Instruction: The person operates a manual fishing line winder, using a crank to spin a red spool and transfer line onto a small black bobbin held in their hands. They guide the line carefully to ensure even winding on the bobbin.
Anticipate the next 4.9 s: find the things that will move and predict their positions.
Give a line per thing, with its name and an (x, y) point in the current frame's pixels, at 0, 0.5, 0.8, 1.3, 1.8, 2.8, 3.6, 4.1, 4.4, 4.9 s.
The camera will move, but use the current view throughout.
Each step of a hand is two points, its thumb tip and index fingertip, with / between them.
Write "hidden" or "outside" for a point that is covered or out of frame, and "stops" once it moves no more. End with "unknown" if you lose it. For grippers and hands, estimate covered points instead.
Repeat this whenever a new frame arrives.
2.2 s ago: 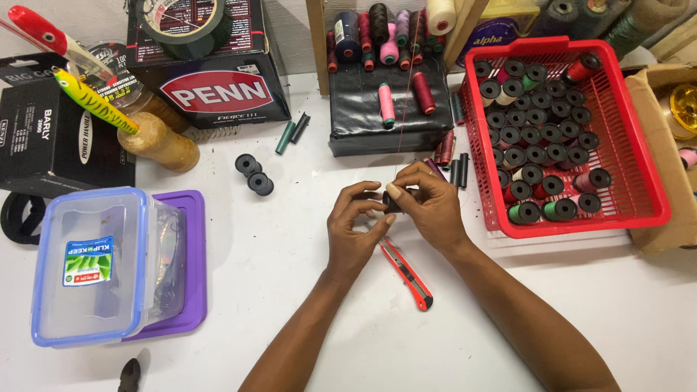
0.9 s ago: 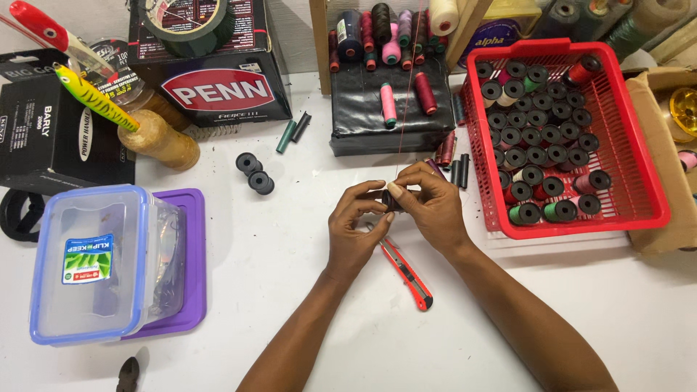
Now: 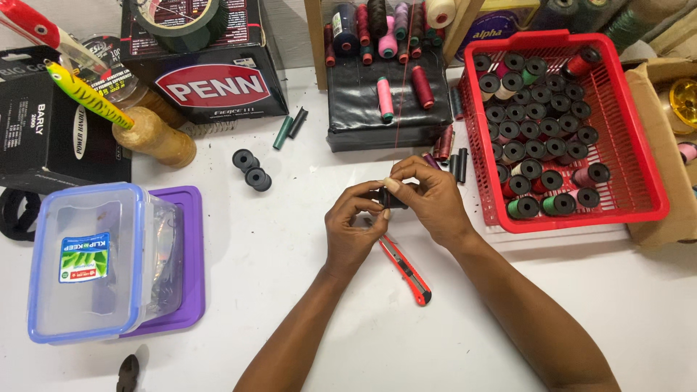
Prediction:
left hand: (390, 209)/(382, 210) (390, 209)/(384, 211) (389, 206)/(379, 202) (393, 209)/(385, 209) (396, 214)/(383, 209) (394, 210)/(384, 210) (396, 214)/(369, 187) (394, 210)/(371, 188) (393, 209)/(376, 189) (393, 207)/(384, 205)

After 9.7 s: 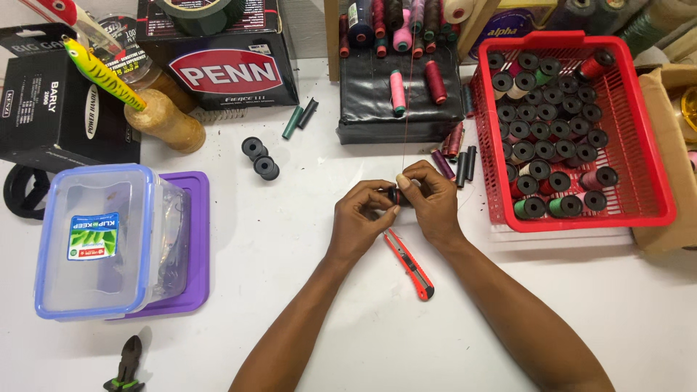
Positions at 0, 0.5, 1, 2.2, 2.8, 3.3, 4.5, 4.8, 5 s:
left hand: (399, 209)/(390, 205) (396, 213)/(385, 211) (402, 208)/(384, 196) (402, 207)/(387, 180) stops

